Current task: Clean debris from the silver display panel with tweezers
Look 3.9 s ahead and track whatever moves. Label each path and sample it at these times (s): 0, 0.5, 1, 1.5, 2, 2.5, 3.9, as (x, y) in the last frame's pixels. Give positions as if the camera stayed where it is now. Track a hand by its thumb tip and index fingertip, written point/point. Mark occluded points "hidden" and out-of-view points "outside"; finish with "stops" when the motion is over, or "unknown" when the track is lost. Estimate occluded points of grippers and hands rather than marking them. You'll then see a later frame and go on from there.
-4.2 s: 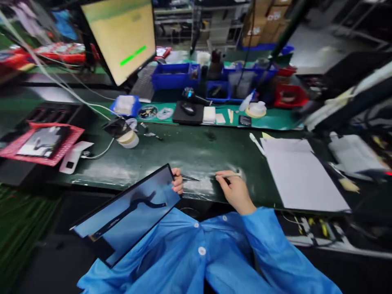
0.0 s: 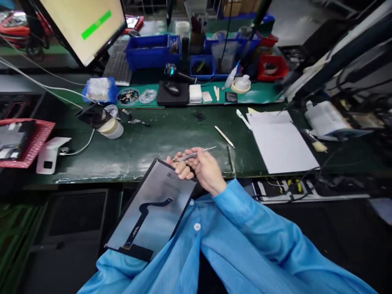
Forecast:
silver display panel with black flex cable: (153, 211) (148, 204) (162, 212) (162, 215) (163, 216) (168, 214) (169, 207)
metal tweezers: (195, 154) (199, 184) (199, 182) (196, 175) (198, 174) (202, 175) (199, 184)
left hand: (167, 156)/(178, 159) (142, 146)/(158, 159) (139, 165)/(151, 177) (143, 169)/(154, 180) (143, 168)/(155, 182) (151, 168)/(161, 181) (154, 166)/(163, 177)
right hand: (196, 147)/(191, 152) (190, 186)/(185, 182) (185, 191)/(184, 188) (187, 183)/(188, 187) (190, 186)/(189, 188) (190, 188)/(190, 190) (204, 186)/(195, 183)

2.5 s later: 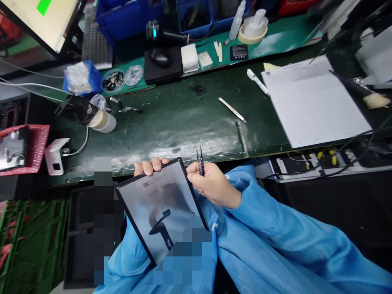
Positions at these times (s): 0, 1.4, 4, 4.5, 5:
silver display panel with black flex cable: (162, 212) (165, 203) hidden hidden hidden
metal tweezers: (201, 162) (200, 171) (200, 170) (200, 170) (207, 162)
left hand: (136, 163)/(150, 177) (144, 159)/(154, 170) unknown
right hand: (188, 178)/(188, 180) (205, 173)/(196, 170) (206, 173)/(199, 168) (206, 173)/(199, 172) (200, 166)/(199, 170)

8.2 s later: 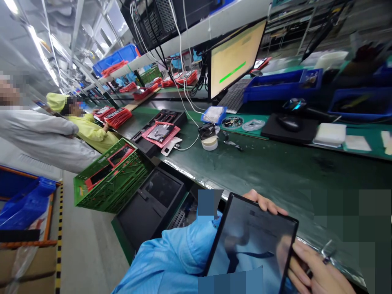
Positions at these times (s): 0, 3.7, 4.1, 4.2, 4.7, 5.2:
silver display panel with black flex cable: (252, 249) (244, 239) (241, 241) (245, 241) (245, 242) (248, 242)
metal tweezers: (326, 256) (298, 239) (295, 238) (296, 238) (296, 240) (295, 245)
left hand: (254, 193)/(267, 211) (240, 183)/(247, 194) (241, 183)/(248, 198) (243, 184)/(250, 198) (244, 186)/(251, 199) (247, 187)/(256, 201)
right hand: (286, 236)/(300, 256) (312, 250)/(303, 242) (307, 246)/(294, 237) (308, 246)/(295, 238) (315, 252)/(296, 238) (316, 254)/(298, 246)

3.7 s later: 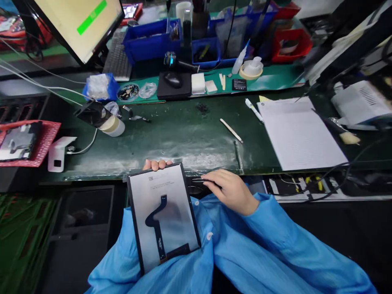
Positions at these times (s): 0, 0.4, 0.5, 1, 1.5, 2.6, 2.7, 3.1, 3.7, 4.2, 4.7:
left hand: (146, 163)/(153, 172) (150, 162)/(158, 174) (150, 163)/(157, 174) (152, 163)/(158, 175) (155, 163)/(161, 175) (156, 162)/(161, 175) stops

